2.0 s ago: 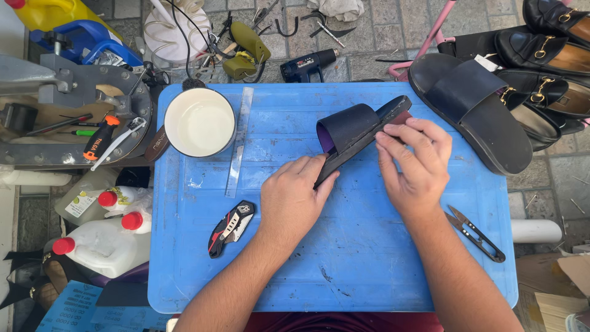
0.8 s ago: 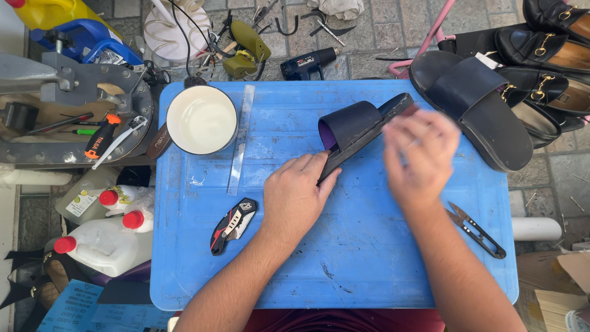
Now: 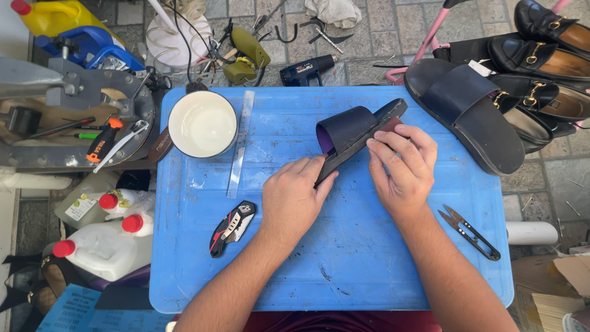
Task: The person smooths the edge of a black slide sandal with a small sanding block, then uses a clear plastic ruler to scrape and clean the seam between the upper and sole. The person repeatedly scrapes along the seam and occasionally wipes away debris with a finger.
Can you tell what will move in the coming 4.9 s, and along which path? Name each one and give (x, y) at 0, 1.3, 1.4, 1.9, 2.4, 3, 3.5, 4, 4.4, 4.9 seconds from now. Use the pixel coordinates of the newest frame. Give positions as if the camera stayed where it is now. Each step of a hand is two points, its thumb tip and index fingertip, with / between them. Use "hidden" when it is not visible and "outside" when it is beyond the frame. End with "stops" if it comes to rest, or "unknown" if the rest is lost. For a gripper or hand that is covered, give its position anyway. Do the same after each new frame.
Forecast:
small reddish-brown sanding block: (390, 126) (403, 111) (372, 137) (368, 137) (435, 152) (433, 142) (416, 127) (412, 112) (419, 109) (404, 124)
right hand: (371, 146)/(373, 143) (387, 137)/(380, 124) (361, 161)/(354, 150) (356, 164)/(351, 155) (423, 146)/(432, 136) (428, 147)/(437, 131) (407, 140)/(415, 120) (401, 130)/(400, 119) (404, 129)/(402, 120) (390, 139)/(388, 129)

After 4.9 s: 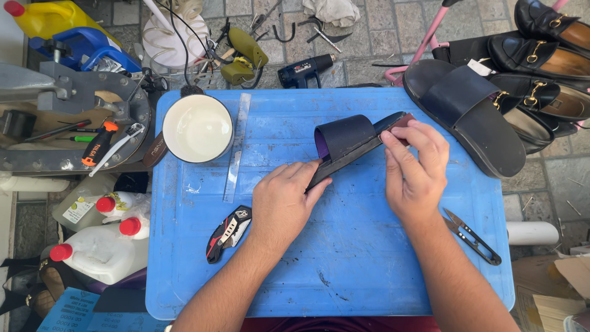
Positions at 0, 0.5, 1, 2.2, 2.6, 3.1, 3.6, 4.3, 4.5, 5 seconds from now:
black slide sandal: (348, 149) (347, 149) (344, 168) (354, 167) (357, 164) (354, 168) (352, 167) (354, 156) (361, 166) (348, 178)
small reddish-brown sanding block: (403, 126) (413, 113) (403, 114) (390, 150) hidden hidden hidden hidden (389, 194) (389, 194)
clear plastic ruler: (237, 148) (237, 148) (237, 148) (237, 148) (237, 148) (237, 148) (260, 155) (446, 169) (443, 164) (448, 182)
left hand: (331, 182)/(317, 163) (330, 182)/(317, 164) (355, 183)/(363, 115) (336, 159)/(331, 138) (340, 153)/(328, 129) (251, 230)/(222, 206) (249, 191)/(235, 184) (372, 187)/(375, 172) (350, 130)/(341, 107) (354, 140)/(358, 132)
right hand: (389, 141)/(387, 132) (395, 133)/(395, 121) (398, 134)/(398, 119) (384, 154)/(391, 128) (381, 155)/(386, 136) (374, 181)/(377, 147) (376, 175)/(379, 151) (383, 184)/(375, 168) (415, 163)/(400, 153) (392, 164)/(394, 149)

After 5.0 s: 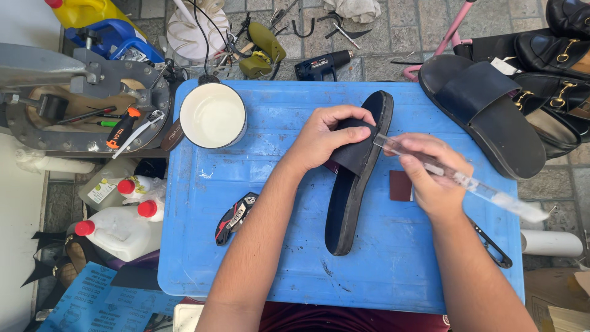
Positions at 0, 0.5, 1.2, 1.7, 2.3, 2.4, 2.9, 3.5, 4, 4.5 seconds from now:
clear plastic ruler: (458, 178) (438, 192) (453, 200) (446, 193) (441, 187) (437, 198) (444, 188) (438, 195) (436, 188) (442, 185)
right hand: (400, 158)/(403, 143) (386, 155)/(391, 152) (387, 161)/(388, 158) (388, 157)/(389, 157) (388, 155)/(390, 153) (380, 168)/(383, 167) (389, 151)/(390, 149) (379, 168)/(382, 165) (381, 157)/(384, 155) (387, 151)/(389, 149)

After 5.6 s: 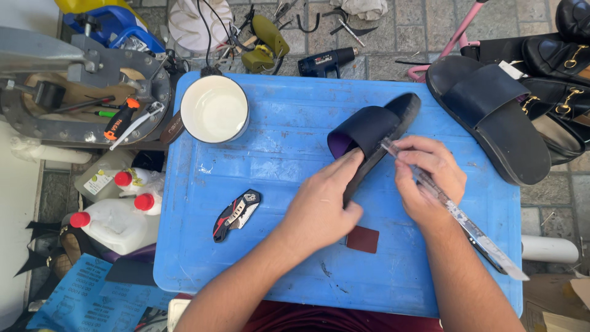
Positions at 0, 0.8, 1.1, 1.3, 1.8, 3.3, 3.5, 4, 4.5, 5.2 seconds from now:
clear plastic ruler: (452, 207) (418, 222) (434, 214) (410, 225) (411, 223) (406, 219) (421, 209) (409, 212) (415, 206) (403, 214)
left hand: (352, 200)/(357, 147) (340, 184)/(345, 146) (340, 184)/(355, 127) (339, 186)/(353, 126) (338, 185)/(349, 125) (339, 181)/(348, 120) (339, 181)/(348, 120) (338, 181)/(344, 118) stops
right hand: (398, 158)/(405, 155) (370, 165)/(373, 166) (397, 147)/(401, 149) (370, 167)/(374, 165) (375, 158)/(377, 159) (369, 157)/(375, 160) (382, 145)/(388, 148) (372, 150)/(377, 154) (379, 145)/(384, 149) (361, 159)/(368, 163)

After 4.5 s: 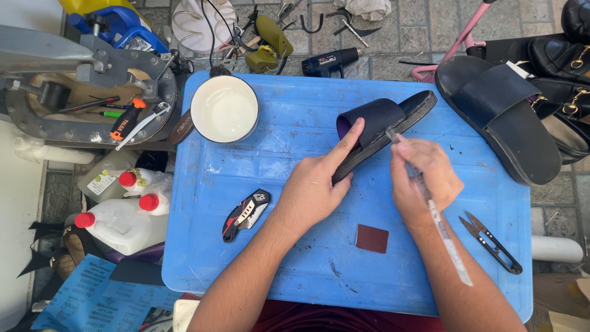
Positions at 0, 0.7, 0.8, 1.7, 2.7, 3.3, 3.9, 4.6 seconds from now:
clear plastic ruler: (430, 205) (417, 212) (427, 205) (424, 212) (416, 209) (418, 207) (429, 205) (449, 197)
right hand: (393, 143)/(400, 147) (375, 157)/(383, 160) (384, 147)/(393, 150) (377, 153)/(388, 155) (373, 154)/(380, 157) (376, 153)/(383, 156) (392, 146)/(399, 149) (414, 132)/(423, 139)

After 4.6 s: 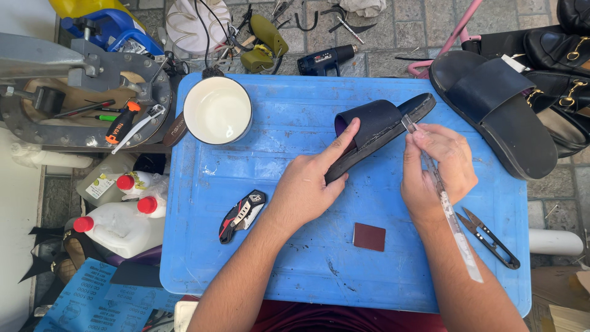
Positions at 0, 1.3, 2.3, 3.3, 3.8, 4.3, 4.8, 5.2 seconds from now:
black slide sandal: (371, 137) (379, 151) (379, 154) (377, 150) stops
clear plastic ruler: (442, 196) (517, 166) (494, 170) (481, 178) (448, 175) (462, 181) (476, 177) (441, 183)
left hand: (344, 180)/(355, 117) (341, 184)/(367, 129) (353, 172)/(354, 148) (353, 170)/(353, 146) (355, 173)/(351, 149) stops
right hand: (407, 132)/(415, 139) (459, 147)/(463, 143) (432, 161)/(443, 155) (412, 160)/(421, 152) (393, 163)/(402, 149) (402, 165)/(413, 155) (407, 165)/(417, 155) (389, 167)/(400, 156)

